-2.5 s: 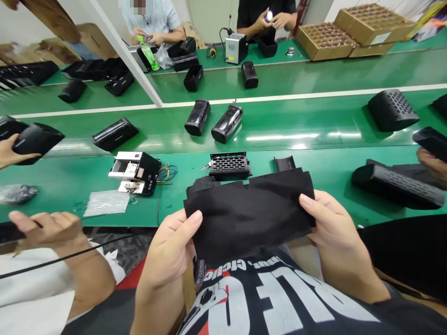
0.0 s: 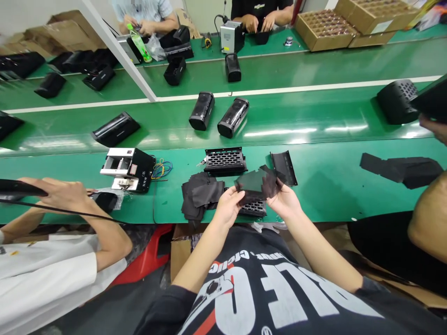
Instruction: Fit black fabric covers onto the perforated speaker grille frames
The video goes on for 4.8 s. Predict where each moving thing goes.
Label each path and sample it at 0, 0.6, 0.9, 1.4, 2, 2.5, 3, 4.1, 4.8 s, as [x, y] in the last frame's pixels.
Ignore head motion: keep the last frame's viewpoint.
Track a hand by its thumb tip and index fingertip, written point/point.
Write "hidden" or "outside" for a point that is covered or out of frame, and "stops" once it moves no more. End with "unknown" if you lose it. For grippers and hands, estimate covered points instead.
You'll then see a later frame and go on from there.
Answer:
black fabric cover: [257, 183] [272, 184] [249, 203] [252, 203] [247, 197] [246, 195] [247, 193] [260, 168] [236, 188]
black perforated grille frame: [250, 206] [247, 201] [252, 202] [253, 202] [248, 196] [248, 195] [249, 193] [221, 185] [236, 186]
left hand: [246, 193]/[244, 186] [232, 216]/[233, 206] [237, 218]/[237, 209] [235, 209]/[234, 202] [227, 202]/[222, 195] [212, 193]/[208, 190] [209, 190]/[206, 195] [200, 185]/[205, 182] [204, 184]/[215, 185]
right hand: [275, 179]/[270, 177] [274, 193]/[271, 194] [250, 208]/[247, 205] [268, 198]/[272, 198] [270, 197]/[273, 187] [281, 182]/[278, 174] [284, 176]/[280, 168] [280, 163]/[281, 170] [258, 174]/[254, 163]

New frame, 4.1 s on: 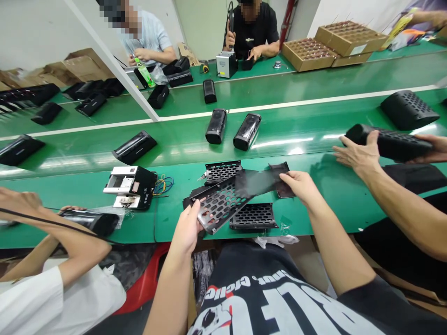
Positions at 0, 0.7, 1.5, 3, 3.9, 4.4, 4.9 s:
black fabric cover: [260, 181] [237, 203] [244, 205] [251, 204] [245, 211] [253, 205] [258, 208]
black perforated grille frame: [222, 201] [237, 202] [244, 204] [242, 207] [245, 210] [253, 204] [258, 207]
left hand: [202, 201]/[207, 198] [206, 200]/[217, 200] [216, 209]/[212, 196] [195, 204]/[209, 201] [218, 204]/[229, 204] [225, 203]/[227, 195] [226, 208]/[227, 195]
right hand: [279, 176]/[281, 182] [257, 189]/[254, 177] [267, 183]/[273, 182] [287, 178]/[295, 183] [252, 200]/[251, 194] [276, 190]/[282, 191] [286, 186]/[294, 192]

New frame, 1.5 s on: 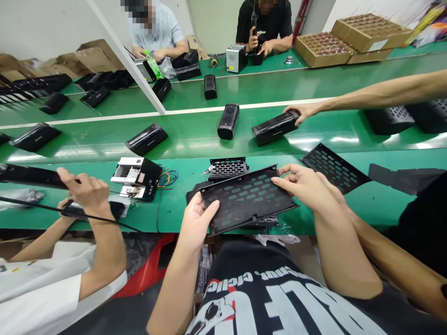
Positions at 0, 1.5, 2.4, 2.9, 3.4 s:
black fabric cover: [248, 200] [255, 199] [248, 206] [256, 201] [261, 203]
black perforated grille frame: [248, 199] [245, 201] [248, 205] [257, 200] [261, 202]
left hand: [219, 201]/[215, 189] [200, 196]/[213, 194] [221, 197]/[232, 198] [229, 196]/[231, 190] [230, 201]/[231, 189]
right hand: [272, 179]/[278, 178] [293, 175]/[301, 180] [256, 195]/[255, 190] [281, 187]/[287, 188] [292, 182]/[299, 189]

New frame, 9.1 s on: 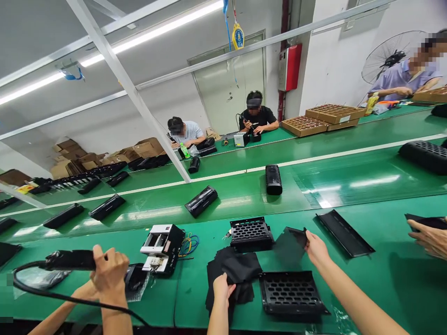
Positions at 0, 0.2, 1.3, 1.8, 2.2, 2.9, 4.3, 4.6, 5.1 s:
black fabric cover: [290, 246] [294, 241] [279, 255] [330, 267] [285, 288] [291, 287] [298, 272] stops
black perforated grille frame: [291, 294] [291, 294] [291, 294] [293, 290] [291, 289] [293, 289] [299, 272] stops
right hand: [302, 230]/[303, 234] [309, 228]/[308, 231] [304, 238]/[298, 241] [324, 258]/[334, 271] [283, 278]/[285, 282] [312, 282]/[318, 283] [336, 248]/[325, 231] [337, 245]/[325, 231] [333, 241]/[322, 230]

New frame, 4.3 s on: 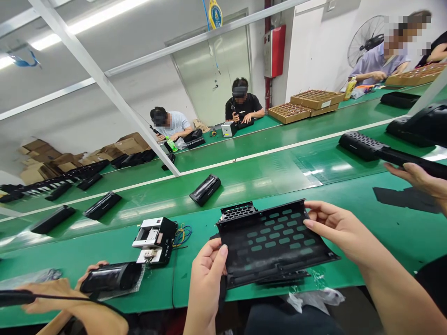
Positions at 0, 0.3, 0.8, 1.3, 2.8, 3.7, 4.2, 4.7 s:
bunch of black fabric covers: hidden hidden hidden hidden [231, 252] [241, 245] [232, 248] [221, 252]
black fabric cover: hidden hidden hidden hidden hidden [257, 232] [289, 213] [269, 230]
black perforated grille frame: [274, 243] [274, 243] [274, 242] [272, 240] [318, 212] stops
left hand: [229, 248]/[226, 243] [230, 249]/[226, 243] [232, 249]/[229, 243] [233, 249]/[229, 241] [226, 253]/[223, 252] [218, 247]/[221, 246] unknown
right hand: [306, 219]/[298, 206] [306, 217]/[298, 207] [304, 214]/[297, 206] [302, 213]/[293, 206] [321, 217]/[323, 213] [264, 229]/[266, 236] [295, 211]/[296, 213] [282, 220]/[276, 219]

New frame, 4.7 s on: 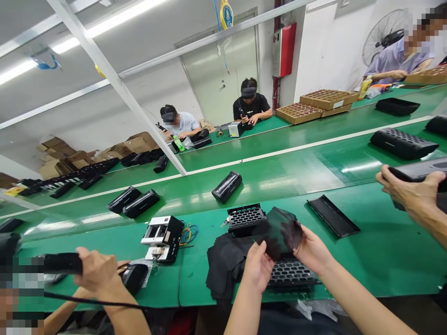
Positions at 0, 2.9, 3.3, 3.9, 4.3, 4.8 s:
black fabric cover: [279, 233] [277, 231] [289, 236] [292, 246] [292, 246] [288, 246]
black perforated grille frame: [288, 274] [279, 230] [290, 236] [293, 246] [294, 246] [289, 246]
left hand: [265, 239]/[269, 236] [255, 230]/[246, 227] [249, 237]/[239, 225] [240, 247]/[229, 226] [241, 251]/[228, 226] [237, 253]/[225, 227]
right hand: [294, 223]/[287, 222] [300, 223]/[300, 219] [319, 220]/[314, 215] [331, 223]/[323, 214] [334, 222]/[323, 210] [330, 222]/[318, 210]

